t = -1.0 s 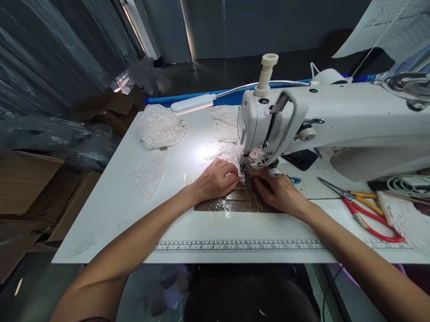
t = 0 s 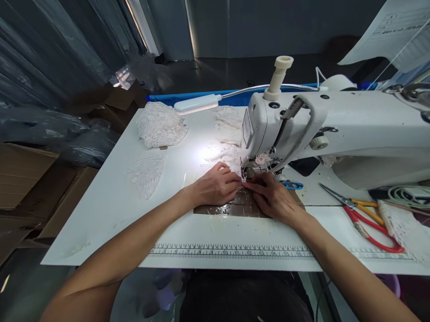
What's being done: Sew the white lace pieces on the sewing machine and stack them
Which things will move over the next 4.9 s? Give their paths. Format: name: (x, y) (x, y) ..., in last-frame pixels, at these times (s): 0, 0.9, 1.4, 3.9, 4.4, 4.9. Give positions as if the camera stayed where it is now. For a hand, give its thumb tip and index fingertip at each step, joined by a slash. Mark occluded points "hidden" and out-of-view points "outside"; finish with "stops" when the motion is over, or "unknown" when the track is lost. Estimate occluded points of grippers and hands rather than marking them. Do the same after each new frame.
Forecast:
white lace piece: (230, 164) (227, 159) (226, 156) stops
white lace piece: (146, 175) (146, 175) (146, 175) (188, 192) (248, 228) (239, 226)
left hand: (238, 189)/(239, 190) (235, 191)/(241, 185) (237, 191)/(241, 178) (200, 192)/(202, 189) (253, 238)/(261, 229) (238, 217)/(243, 207)
right hand: (255, 192)/(242, 185) (254, 193)/(244, 181) (267, 174)/(262, 174) (249, 226)/(237, 207) (256, 220)/(247, 192) (251, 216)/(235, 199)

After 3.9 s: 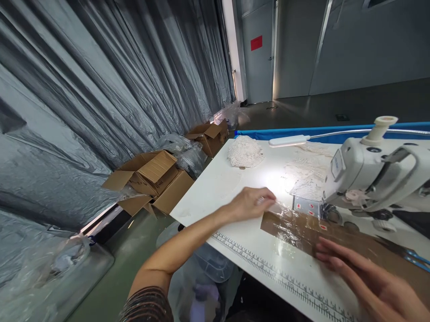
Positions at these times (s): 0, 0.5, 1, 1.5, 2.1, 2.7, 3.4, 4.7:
white lace piece: (263, 202) (326, 264) (313, 252) (300, 232) (302, 225) (303, 225) (305, 227) (303, 229)
left hand: (274, 206)/(276, 205) (334, 270)/(346, 267) (316, 237)/(324, 233) (300, 203)/(306, 200) (319, 228)/(325, 222) (318, 230)/(319, 232) (319, 229)/(323, 231) (315, 231)/(318, 233)
right hand: (327, 262)/(312, 239) (339, 257)/(328, 229) (333, 246)/(311, 227) (331, 223)/(332, 232) (330, 232)/(324, 230) (340, 233)/(325, 220) (337, 234)/(321, 217) (340, 248)/(319, 233)

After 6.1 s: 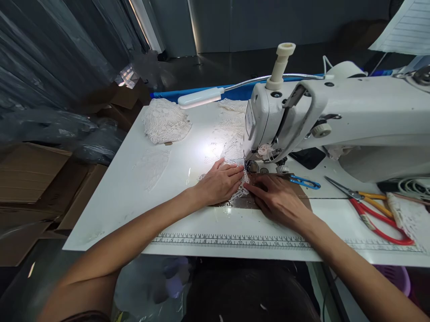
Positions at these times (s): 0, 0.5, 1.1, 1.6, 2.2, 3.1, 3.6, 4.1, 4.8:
white lace piece: (233, 183) (232, 181) (234, 176) (233, 175) (233, 169) (235, 171) (234, 169) (231, 166) (228, 167)
blue thread snips: (302, 182) (302, 182) (302, 182) (302, 182) (302, 182) (303, 181) (298, 184) (264, 180) (249, 168)
left hand: (241, 184)/(245, 176) (241, 182)/(246, 175) (240, 181)/(246, 175) (241, 181)/(246, 175) (242, 181)/(247, 176) (232, 175)/(236, 171) (234, 182)/(237, 190) (246, 174)/(242, 164) (242, 170)/(240, 160)
right hand: (256, 195)/(245, 187) (254, 192)/(244, 185) (257, 192)/(244, 186) (257, 193)/(244, 185) (257, 188)/(243, 180) (297, 182)/(289, 170) (301, 185)/(297, 188) (261, 186)/(260, 187) (250, 171)/(255, 172)

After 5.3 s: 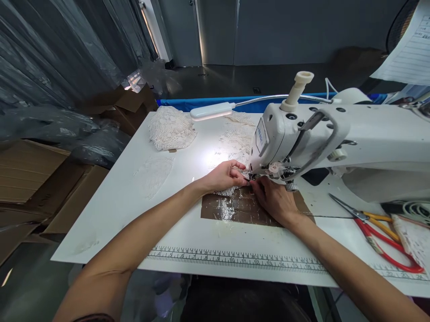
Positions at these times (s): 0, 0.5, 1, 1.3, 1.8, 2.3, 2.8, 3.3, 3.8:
blue thread snips: (253, 181) (282, 192) (304, 194) stops
left hand: (247, 185)/(246, 172) (243, 180)/(241, 178) (253, 191)/(252, 192) (250, 188)/(249, 189) (249, 189)/(248, 193) (249, 197)/(247, 195) stops
right hand: (252, 183)/(256, 186) (277, 198)/(276, 198) (271, 189)/(265, 187) (276, 189)/(271, 189) (271, 192)/(263, 186) (265, 196)/(252, 185) (266, 199)/(253, 188) (273, 193)/(259, 182) (267, 199)/(252, 189)

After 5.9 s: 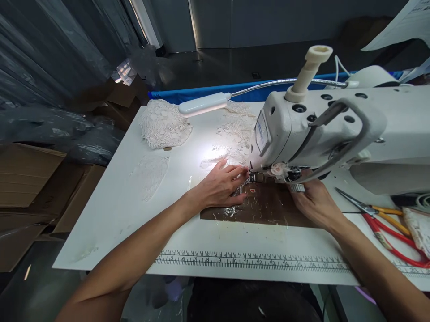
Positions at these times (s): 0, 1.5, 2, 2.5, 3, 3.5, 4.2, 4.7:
white lace piece: (228, 161) (235, 160) (235, 160) (235, 160) (236, 163) (238, 169) (238, 159) (238, 159)
white lace piece: (149, 176) (149, 176) (150, 181) (228, 244) (237, 239) (242, 239) (244, 243) (260, 260)
left hand: (247, 195)/(250, 179) (130, 174)/(128, 171) (143, 174)/(141, 173) (230, 238)/(232, 224) (243, 157)/(241, 157) (238, 162)/(238, 165) (262, 222)/(259, 205) (266, 234)/(261, 228)

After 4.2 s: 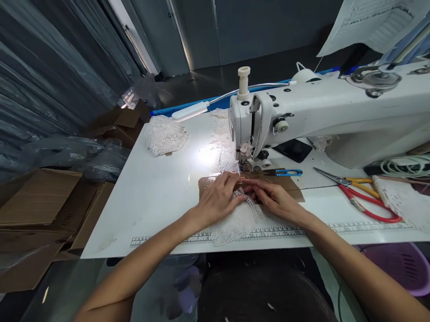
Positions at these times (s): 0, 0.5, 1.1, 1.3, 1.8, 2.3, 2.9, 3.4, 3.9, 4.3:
white lace piece: (235, 219) (239, 218) (224, 194) (224, 192) (225, 193) (224, 192) (225, 186) stops
blue thread snips: (286, 173) (286, 173) (286, 173) (286, 173) (286, 173) (286, 173) (281, 174) (249, 205) (239, 206) (281, 170)
left hand: (249, 200)/(246, 187) (244, 200)/(242, 199) (207, 181)/(209, 176) (230, 182)/(233, 180) (236, 179)/(233, 182) (237, 172)/(233, 173) (224, 215)/(224, 211) (227, 227)/(229, 214) (226, 227)/(228, 214) (221, 213)/(225, 203)
right hand: (255, 191)/(242, 182) (246, 208)/(230, 188) (251, 175)/(247, 169) (253, 176)/(247, 173) (241, 186)/(235, 180) (236, 180)/(239, 184) (285, 178)/(284, 174) (243, 209)/(246, 213) (232, 206)/(249, 213) (277, 180)/(277, 176)

